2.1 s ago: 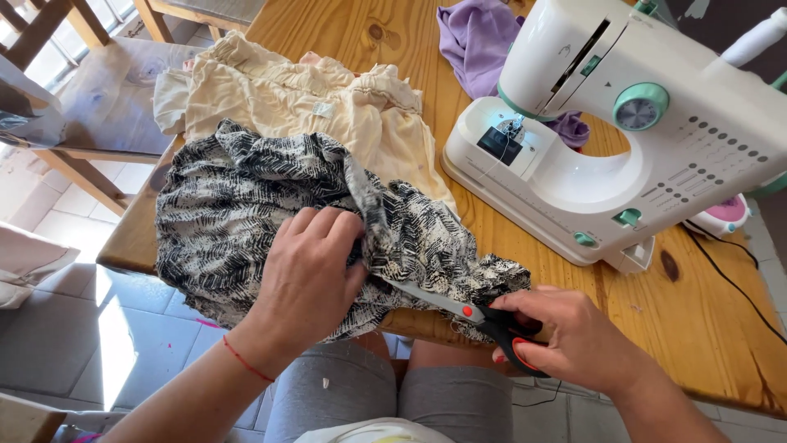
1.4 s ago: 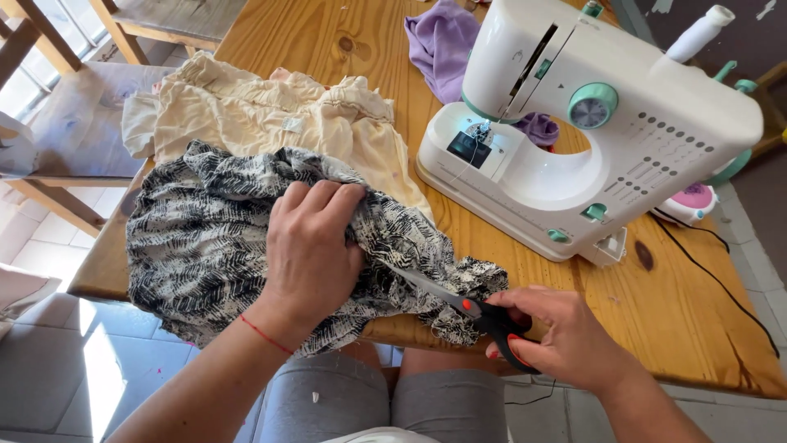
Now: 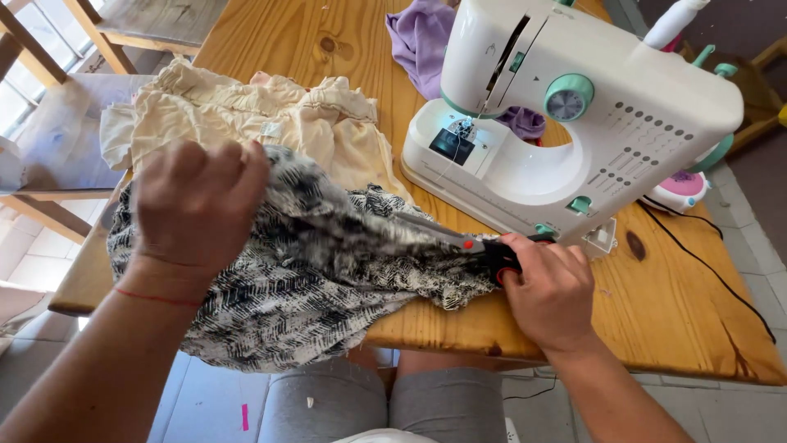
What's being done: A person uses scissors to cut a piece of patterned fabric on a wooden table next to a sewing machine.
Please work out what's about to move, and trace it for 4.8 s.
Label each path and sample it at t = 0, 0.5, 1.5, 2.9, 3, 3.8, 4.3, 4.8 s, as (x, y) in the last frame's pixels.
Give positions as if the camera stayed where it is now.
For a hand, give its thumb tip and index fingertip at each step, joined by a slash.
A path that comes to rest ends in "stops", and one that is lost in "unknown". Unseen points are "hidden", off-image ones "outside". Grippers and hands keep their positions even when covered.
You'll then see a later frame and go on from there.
black and red scissors: (470, 245) (523, 257) (495, 288) (431, 254) (431, 254) (430, 255) (420, 259) (416, 262)
black and white patterned fabric: (289, 258) (323, 254) (311, 254) (303, 254) (303, 255) (300, 257) stops
left hand: (240, 146)/(252, 148) (265, 304)/(299, 258) (359, 285)/(369, 295) (349, 271)/(352, 276) (353, 273)/(355, 280) (335, 277)/(336, 289) (332, 285)/(328, 299) (328, 285)/(328, 296)
right hand: (529, 259)/(507, 238) (570, 278)/(552, 250) (539, 306)/(512, 273) (489, 243)/(451, 240) (487, 243)/(449, 241) (487, 241)/(452, 241) (477, 244)/(450, 253) (472, 247)/(435, 247)

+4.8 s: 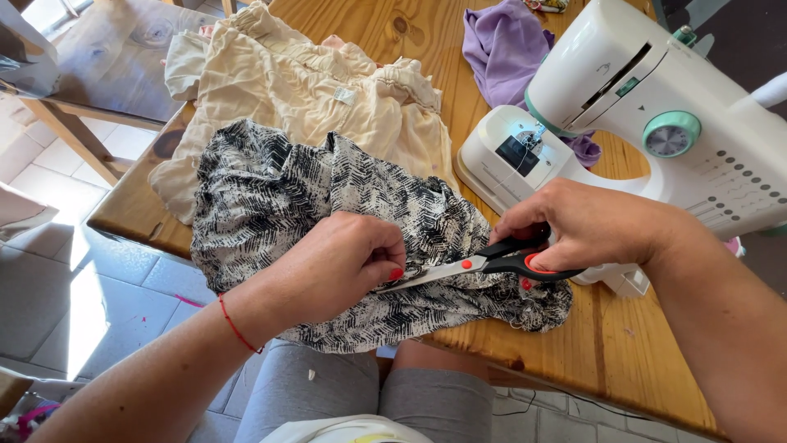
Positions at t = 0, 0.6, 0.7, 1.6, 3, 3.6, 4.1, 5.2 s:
black and red scissors: (473, 263) (465, 266) (463, 267) (469, 281) (450, 287) (453, 303) (458, 300) (444, 292)
left hand: (388, 267)/(387, 277) (392, 261)/(396, 275) (394, 261)/(394, 275) (368, 268)/(359, 279) (383, 268)/(383, 275) (322, 291)/(318, 307) (348, 284)/(349, 300) (347, 267)/(350, 276)
right hand: (538, 261)/(494, 252) (530, 267)/(489, 257) (527, 267)/(486, 258) (532, 287)/(488, 268) (508, 296)/(473, 284) (515, 313)/(479, 292) (515, 315)/(488, 291) (500, 309)/(467, 284)

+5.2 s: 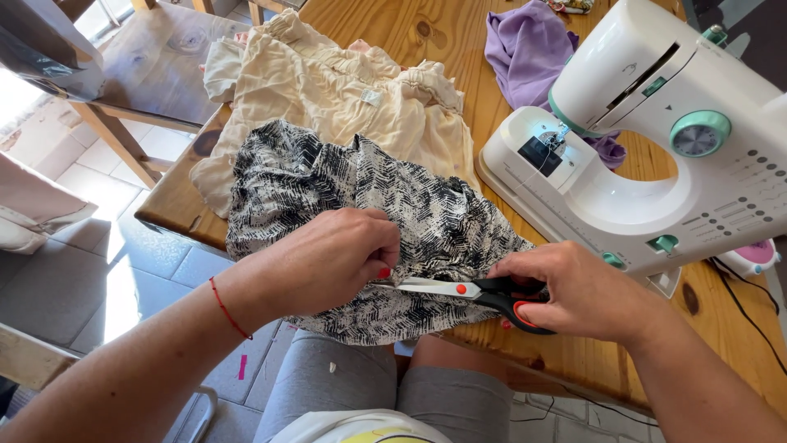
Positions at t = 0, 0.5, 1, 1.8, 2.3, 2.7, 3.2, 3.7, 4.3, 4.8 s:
black and red scissors: (466, 289) (467, 288) (470, 290) (475, 290) (487, 292) (482, 292) (486, 294) (493, 284) (516, 328) (497, 326)
left hand: (374, 262)/(377, 270) (372, 262)/(375, 278) (352, 320)/(370, 286) (383, 267)/(383, 276) (377, 259)/(378, 275) (379, 260)/(382, 275) (383, 263)/(379, 273) (364, 285)/(372, 279) (366, 273)/(370, 282) (361, 305)/(382, 287)
right hand: (522, 307)/(490, 282) (523, 302)/(493, 283) (528, 305)/(500, 288) (535, 306)/(497, 280) (542, 313)/(515, 291) (542, 313)/(508, 290) (546, 316)/(509, 290) (552, 311)/(519, 283) (588, 347)/(544, 328) (563, 346)/(524, 316)

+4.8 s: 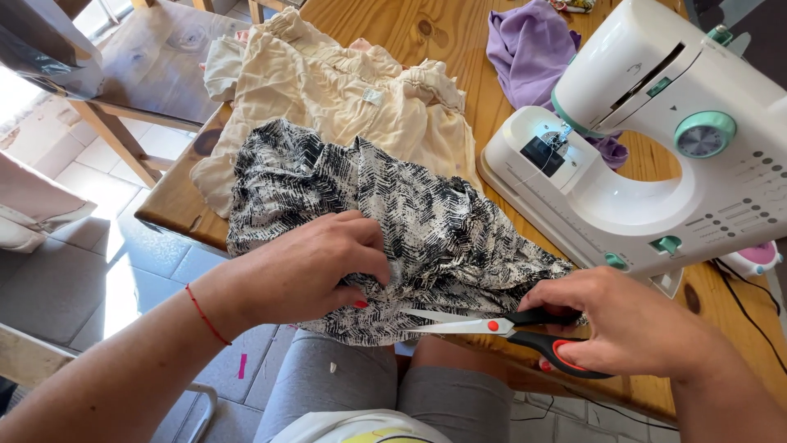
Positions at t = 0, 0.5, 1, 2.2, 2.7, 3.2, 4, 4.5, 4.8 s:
black and red scissors: (498, 326) (494, 320) (484, 316) (463, 302) (450, 299) stops
left hand: (362, 305)/(383, 287) (375, 287)/(370, 284) (386, 275)/(377, 280) (394, 274)/(385, 282) (399, 273)/(391, 281) (391, 272)/(374, 281) (386, 272)/(380, 278) (392, 273)/(392, 279) (395, 266)/(390, 273)
right hand: (565, 347)/(525, 317) (559, 342)/(523, 314) (550, 341)/(516, 317) (508, 338)/(499, 312) (503, 330)/(485, 302) (508, 327)/(483, 295) (496, 327)/(474, 297) (485, 336)/(474, 301) (492, 329)/(473, 292)

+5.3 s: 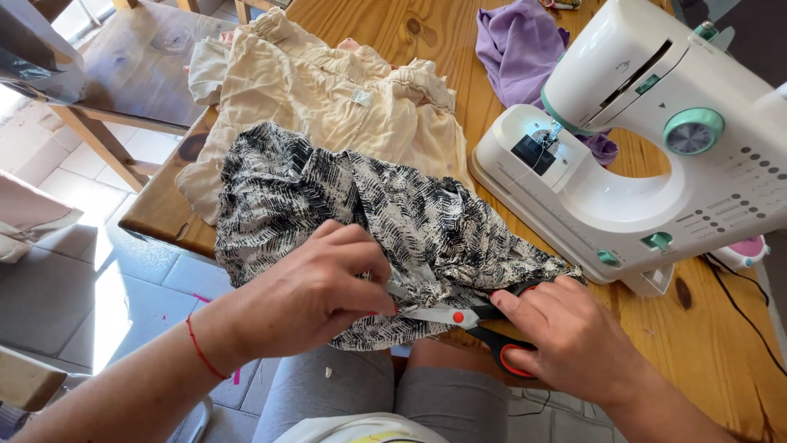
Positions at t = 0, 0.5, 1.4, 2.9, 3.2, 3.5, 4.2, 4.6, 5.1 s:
black and red scissors: (462, 317) (462, 320) (462, 307) (459, 306) (461, 306) (476, 316) (482, 325) stops
left hand: (390, 308)/(388, 319) (404, 328)/(413, 294) (422, 283)/(415, 294) (424, 286)/(421, 293) (441, 282)/(414, 291) (370, 290)/(393, 277) (389, 291)/(397, 288) (395, 300)/(390, 308) (416, 314)/(420, 295)
right hand: (505, 346)/(498, 298) (505, 346)/(498, 300) (496, 350)/(484, 305) (489, 346)/(484, 308) (497, 344)/(488, 306) (506, 352)/(499, 313) (505, 357)/(507, 318) (508, 355)/(512, 315) (524, 351)/(515, 312)

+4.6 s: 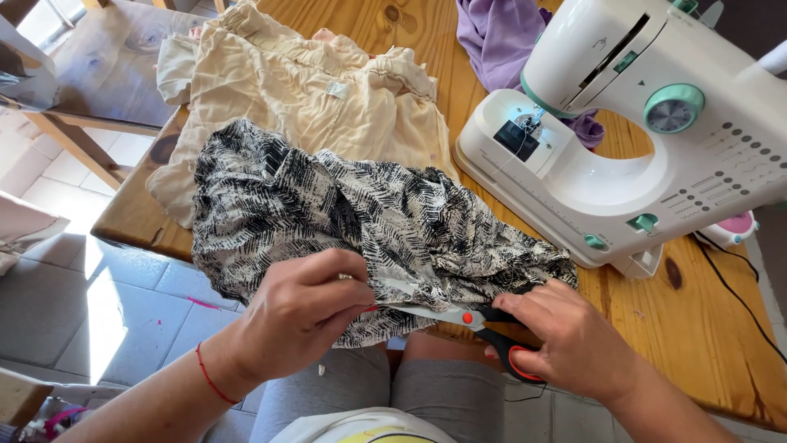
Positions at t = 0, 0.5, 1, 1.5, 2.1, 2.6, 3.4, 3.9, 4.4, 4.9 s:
left hand: (371, 297)/(366, 306) (396, 310)/(399, 290) (415, 298)/(405, 299) (415, 291)/(405, 292) (370, 297)/(365, 301) (368, 316)/(370, 315) (391, 318)/(375, 307) (388, 288)/(380, 298) (398, 307)/(400, 284) (407, 299)/(405, 282)
right hand: (494, 345)/(496, 305) (511, 340)/(499, 301) (509, 345)/(487, 306) (499, 349)/(486, 311) (495, 358)/(493, 311) (501, 358)/(499, 314) (497, 363)/(497, 317) (501, 362)/(495, 318) (493, 362)/(493, 314) (489, 364)/(491, 314)

